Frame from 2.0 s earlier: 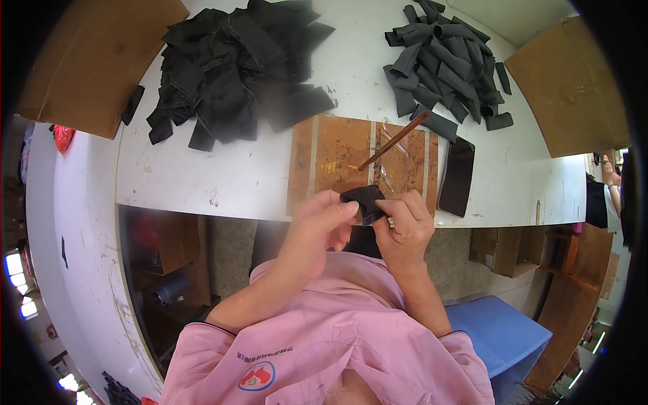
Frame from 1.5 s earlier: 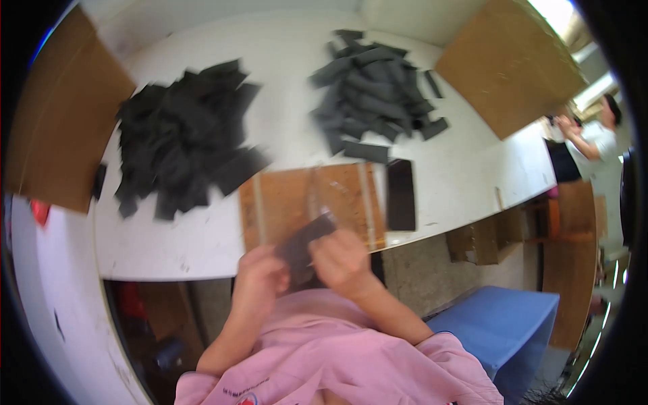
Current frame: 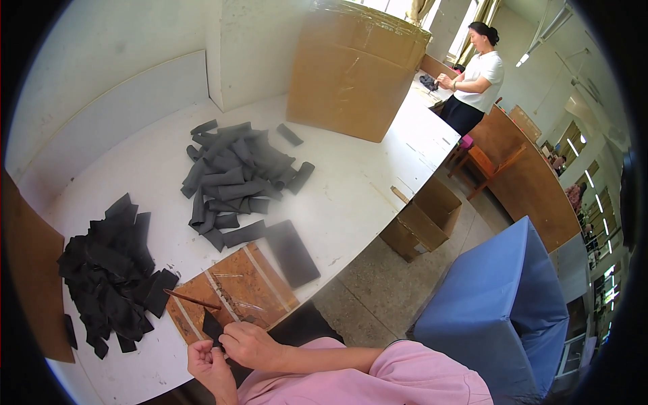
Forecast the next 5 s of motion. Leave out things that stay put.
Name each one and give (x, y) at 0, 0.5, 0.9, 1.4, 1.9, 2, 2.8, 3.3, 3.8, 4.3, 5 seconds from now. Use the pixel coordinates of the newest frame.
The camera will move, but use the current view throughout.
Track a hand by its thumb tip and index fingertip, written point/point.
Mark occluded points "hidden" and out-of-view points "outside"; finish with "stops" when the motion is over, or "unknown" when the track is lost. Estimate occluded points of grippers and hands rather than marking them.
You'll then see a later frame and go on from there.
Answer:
dark grey fabric sleeve: (214, 328) (203, 328) (204, 328) (213, 326) (225, 345) (227, 352) (217, 338) (222, 353) (240, 368) (251, 362) (177, 284)
left hand: (213, 346)/(208, 345) (218, 341)/(208, 340) (210, 351)/(199, 336) (209, 334)/(202, 331) (226, 352)/(212, 337) (220, 361)/(213, 340) (214, 334)/(211, 332) (212, 354)/(208, 333) (227, 373)/(221, 341) (232, 360)/(238, 334) (152, 286)/(166, 257)
right hand: (227, 347)/(225, 341) (229, 335)/(225, 329) (224, 341)/(222, 335) (221, 331)/(221, 336) (222, 335)/(231, 344) (223, 339)/(232, 346) (219, 335)/(225, 331) (222, 341)/(228, 345) (230, 354)/(235, 355) (245, 345)/(251, 351) (173, 265)/(184, 278)

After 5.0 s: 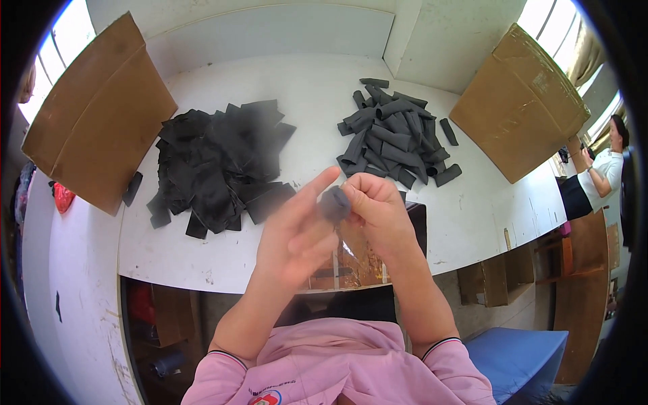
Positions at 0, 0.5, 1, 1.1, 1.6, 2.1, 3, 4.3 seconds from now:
dark grey fabric sleeve: (334, 205) (351, 225) (332, 229) (330, 230) (329, 232) (312, 230) (309, 229) (305, 235)
left hand: (308, 193)/(334, 174) (338, 232)/(335, 202) (327, 223)/(332, 213) (326, 223)/(331, 214) (320, 229)/(325, 219) (312, 226)/(315, 224) (304, 240)/(310, 228) (299, 243)/(300, 234)
right hand: (344, 186)/(344, 203) (335, 201)/(339, 216) (331, 215)/(336, 230) (330, 217)/(334, 230) (332, 216)/(333, 229) (321, 218)/(320, 230) (322, 219)/(321, 231) (322, 233)/(319, 245)

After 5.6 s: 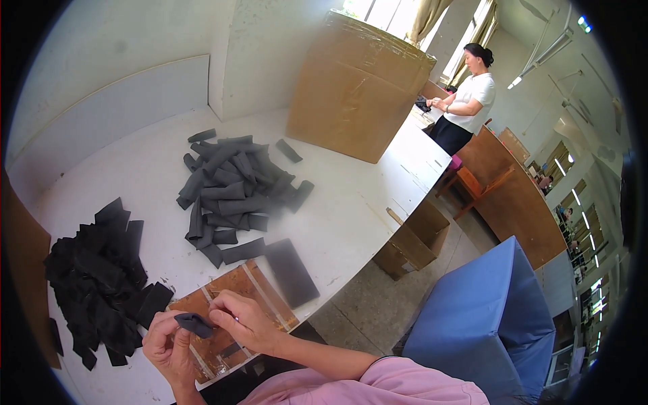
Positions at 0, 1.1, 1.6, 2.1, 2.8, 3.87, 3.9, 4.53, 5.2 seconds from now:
dark grey fabric sleeve: (194, 324) (224, 315) (205, 315) (210, 314) (261, 203) stops
dark grey fabric sleeve: (154, 306) (154, 306) (154, 306) (154, 306) (157, 298) (238, 351) (238, 353) (216, 340) (215, 335)
left hand: (191, 325)/(183, 319) (220, 319)/(214, 313) (160, 323)/(166, 315) (167, 321)/(172, 311) (155, 305)/(150, 304) (219, 355)/(222, 347) (209, 351)/(217, 344) (208, 357)/(205, 355) (208, 350)/(199, 348)
right hand: (213, 316)/(216, 310) (216, 328)/(208, 318) (208, 325)/(218, 320) (205, 330)/(221, 326) (243, 306)/(242, 320) (239, 343)/(239, 339) (240, 343)/(240, 339) (220, 344)/(220, 330) (222, 345)/(220, 337)

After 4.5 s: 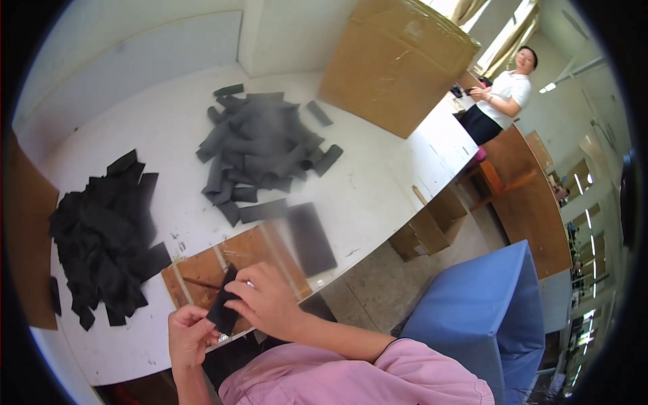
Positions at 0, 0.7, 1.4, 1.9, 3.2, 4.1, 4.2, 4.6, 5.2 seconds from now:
dark grey fabric sleeve: (227, 302) (226, 296) (214, 315) (230, 325) (211, 273) (213, 279) (207, 281) (197, 278) (197, 276)
left hand: (215, 320)/(212, 317) (216, 312)/(206, 309) (213, 333)/(198, 318) (232, 328)/(220, 305) (191, 275)/(194, 251) (192, 281)/(180, 254) (194, 292)/(177, 254) (178, 270)/(177, 272) (177, 279)/(173, 275)
right hand: (231, 307)/(233, 291) (231, 307)/(231, 298) (220, 317)/(230, 324) (229, 306)/(232, 311) (206, 247)/(216, 263) (220, 264)/(221, 271) (244, 250)/(247, 256) (450, 193)/(442, 192) (361, 255)/(362, 248)

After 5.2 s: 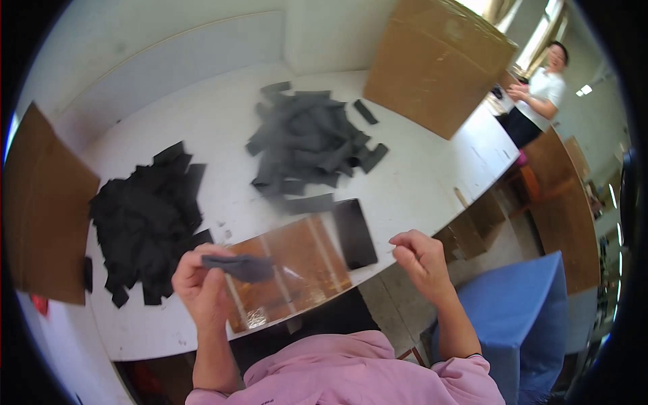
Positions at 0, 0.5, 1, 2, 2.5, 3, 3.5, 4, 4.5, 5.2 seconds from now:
dark grey fabric sleeve: (239, 266) (264, 263) (268, 264) (233, 267) (236, 264) (223, 257) (229, 261) (231, 263) stops
left hand: (219, 268)/(215, 265) (238, 268)/(234, 267) (250, 269)/(251, 259) (239, 265)/(244, 262) (238, 262)/(243, 261) (234, 254)/(243, 251) (233, 260)/(243, 257) (236, 262)/(244, 258) (235, 265)/(242, 258) (243, 264)/(243, 252)
right hand: (395, 251)/(397, 244) (267, 270)/(271, 258) (272, 274)/(262, 257) (256, 286)/(262, 281) (257, 284)/(261, 278) (255, 281)/(260, 274) (255, 285)/(262, 279) stops

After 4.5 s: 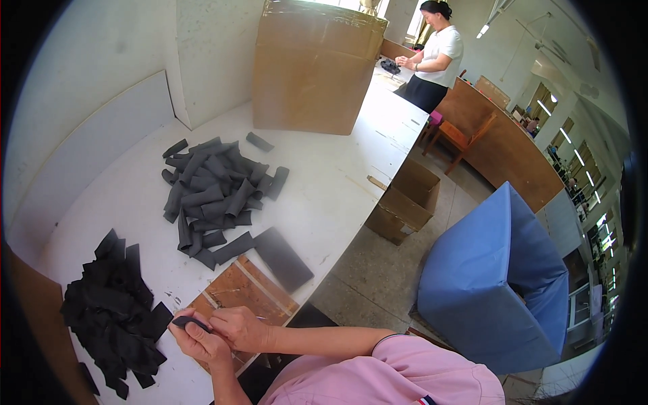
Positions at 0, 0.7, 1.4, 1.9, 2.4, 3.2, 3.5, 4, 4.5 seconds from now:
dark grey fabric sleeve: (191, 324) (193, 322) (207, 318) (211, 310) (215, 311) (227, 305) (249, 193) (208, 195) (208, 195)
left hand: (185, 323)/(191, 315) (189, 321)/(188, 310) (163, 337)/(169, 329) (188, 324)/(182, 312) (184, 319)/(183, 315) (156, 320)/(163, 319) (153, 323)/(144, 315) (129, 332)/(110, 337) (134, 329)/(117, 333)
right hand: (214, 334)/(216, 328) (216, 336)/(219, 330) (214, 323)/(219, 317) (217, 323)/(226, 316) (217, 325)/(223, 320) (217, 321)/(217, 314) (193, 255)/(203, 267) (225, 291)/(222, 279) (202, 247)/(184, 231)

